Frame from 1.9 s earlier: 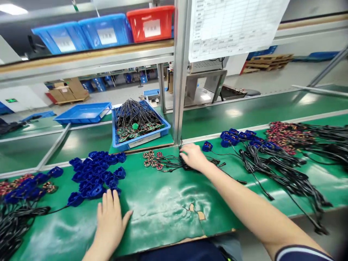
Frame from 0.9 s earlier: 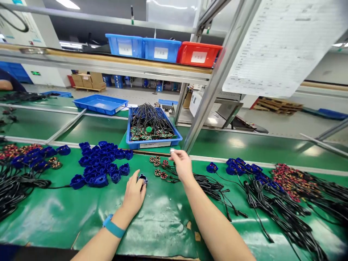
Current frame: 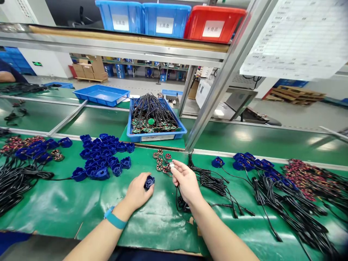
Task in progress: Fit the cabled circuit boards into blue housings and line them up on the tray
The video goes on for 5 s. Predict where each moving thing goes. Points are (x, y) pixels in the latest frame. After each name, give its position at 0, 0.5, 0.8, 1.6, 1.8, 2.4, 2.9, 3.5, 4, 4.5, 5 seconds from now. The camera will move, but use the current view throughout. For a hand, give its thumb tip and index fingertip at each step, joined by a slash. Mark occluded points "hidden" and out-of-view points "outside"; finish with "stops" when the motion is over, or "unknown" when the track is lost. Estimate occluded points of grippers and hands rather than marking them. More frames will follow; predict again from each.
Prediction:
blue plastic housing: (149, 182) (149, 181) (150, 181) (153, 185) (153, 185) (156, 185) (155, 183) (153, 183) (154, 185) (158, 192) (157, 189)
round circuit board with black cable: (171, 166) (269, 146) (161, 177) (155, 184) (154, 183) (156, 185) (156, 183) (154, 183) (154, 185) (158, 192) (158, 189)
left hand: (151, 185)/(151, 175) (152, 185)/(151, 174) (154, 187)/(150, 175) (153, 190)/(156, 178) (154, 190)/(155, 178) (157, 191)/(155, 178) (157, 187)/(158, 181) (155, 187)/(154, 180) (156, 188)/(156, 181) (159, 199)/(162, 186) (160, 196)/(160, 186)
right hand: (173, 166)/(173, 160) (275, 157)/(282, 140) (159, 182)/(158, 171) (157, 188)/(153, 179) (157, 187)/(153, 180) (160, 187)/(160, 177) (166, 184)/(165, 180) (164, 184)/(164, 184) (166, 184)/(165, 180) (166, 182)/(170, 186) (162, 186)/(167, 198)

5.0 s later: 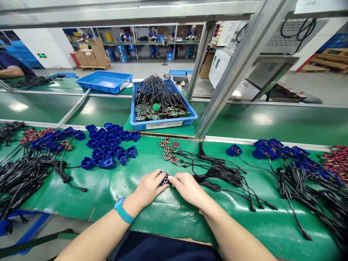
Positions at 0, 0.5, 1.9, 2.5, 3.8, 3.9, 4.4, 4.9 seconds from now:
left hand: (167, 185)/(167, 175) (168, 183)/(165, 175) (167, 182)/(164, 176) (167, 184)/(163, 175) (166, 181)/(166, 172) (167, 181)/(166, 172) (165, 181)/(164, 172) (166, 180)/(168, 168)
right hand: (169, 176)/(175, 188) (166, 177)/(172, 186) (163, 178)/(171, 185) (163, 178)/(171, 185) (168, 181)/(164, 172) (168, 181)/(164, 172) (165, 182)/(163, 173) (167, 176)/(165, 171)

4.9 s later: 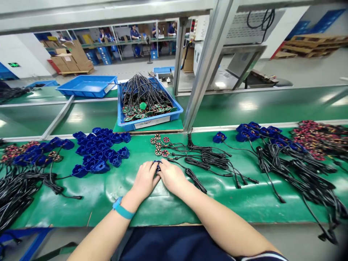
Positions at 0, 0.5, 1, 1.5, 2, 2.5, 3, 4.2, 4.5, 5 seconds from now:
blue plastic housing: (158, 167) (232, 140) (236, 146) stops
round circuit board with black cable: (158, 167) (233, 140) (236, 145) stops
blue plastic housing: (123, 153) (124, 152) (142, 158) (143, 160) (143, 162) (141, 161) (148, 166) (152, 170) stops
round circuit board with black cable: (158, 146) (158, 146) (158, 146) (157, 146) (154, 151) (166, 133) (209, 137) (155, 168) stops
left hand: (159, 175)/(159, 163) (138, 159)/(130, 150) (150, 169)/(148, 160) (144, 165)/(142, 157) (144, 165)/(139, 158) (143, 165)/(137, 157) (154, 171)/(146, 163) (153, 174)/(153, 163) (153, 175)/(154, 164) (154, 175)/(151, 161)
right hand: (159, 171)/(158, 167) (234, 143)/(234, 139) (236, 145)/(238, 146) (157, 149)/(157, 149) (151, 155)/(152, 153) (161, 133)/(163, 131) (197, 142)/(201, 130) (155, 174)/(152, 165) stops

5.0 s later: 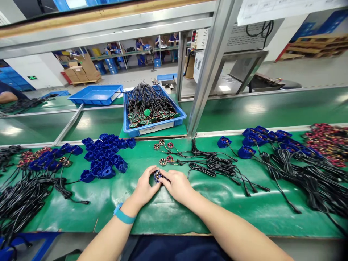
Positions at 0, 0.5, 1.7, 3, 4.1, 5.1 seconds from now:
blue plastic housing: (158, 175) (159, 176) (162, 177) (161, 179) (163, 180) (163, 181)
round circuit board with black cable: (158, 175) (160, 176) (162, 177) (163, 179) stops
left hand: (159, 181)/(156, 167) (161, 181)/(156, 167) (163, 183)/(162, 173) (163, 184)/(163, 174) (168, 187)/(165, 177) (167, 187)/(165, 177)
right hand: (161, 178)/(158, 170) (164, 179)/(163, 168) (163, 185)/(164, 175) (172, 173)/(170, 172) (166, 177)/(168, 171) (164, 180)/(164, 172)

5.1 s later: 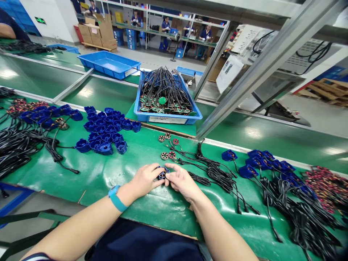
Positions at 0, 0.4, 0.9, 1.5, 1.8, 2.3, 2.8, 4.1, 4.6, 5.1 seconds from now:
blue plastic housing: (162, 173) (162, 173) (163, 176) (164, 174) (162, 171) (163, 168) (286, 173) (264, 171) stops
round circuit board with black cable: (162, 174) (161, 174) (163, 176) (164, 175) (163, 171) (164, 168) (290, 173) (267, 169) stops
blue plastic housing: (122, 147) (122, 147) (122, 147) (122, 147) (122, 147) (122, 147) (120, 145) (137, 148) (147, 158) (153, 162)
round circuit board with black cable: (164, 156) (164, 156) (164, 156) (164, 156) (164, 156) (164, 156) (164, 156) (164, 156) (249, 153) (167, 167)
left hand: (164, 180)/(164, 170) (165, 181)/(164, 170) (167, 184)/(163, 172) (166, 179)/(166, 171) (164, 177)/(162, 168) (162, 174)/(164, 164) (148, 157)/(135, 144) (141, 154)/(139, 141) (153, 163)/(149, 149) (152, 167)/(156, 155)
right hand: (165, 173)/(165, 165) (164, 175)/(164, 169) (164, 174)/(165, 172) (166, 172)/(167, 173) (163, 177)/(164, 169) (161, 173)/(160, 165) (290, 181)/(282, 171) (165, 162)/(167, 150) (245, 154)/(245, 153) (164, 171)/(168, 167)

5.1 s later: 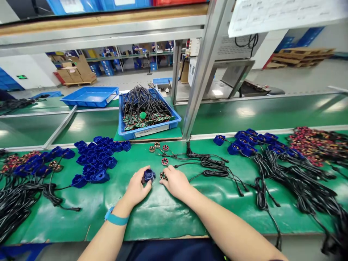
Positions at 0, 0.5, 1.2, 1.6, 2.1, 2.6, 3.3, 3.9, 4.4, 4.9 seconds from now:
blue plastic housing: (148, 175) (148, 173) (152, 179) (153, 179) (156, 179) (158, 180) (157, 180) (157, 180) (153, 177) (156, 182)
round circuit board with black cable: (163, 175) (161, 177) (155, 178) (154, 178) (156, 179) (158, 180) (157, 180) (157, 181) (153, 177) (157, 183)
left hand: (149, 180)/(149, 168) (150, 178)/(147, 167) (153, 184)/(155, 172) (154, 184)/(155, 172) (156, 185)/(154, 171) (158, 187)/(154, 171) (158, 188)/(155, 171) (158, 184)/(158, 176) (156, 180)/(156, 175) (159, 189)/(157, 180)
right hand: (161, 181)/(164, 176) (162, 181)/(162, 176) (157, 182)/(152, 175) (157, 181)/(152, 175) (157, 181)/(154, 174) (161, 181)/(157, 175) (159, 194)/(157, 181) (169, 177)/(167, 176) (165, 178)/(163, 173) (167, 175)/(166, 174)

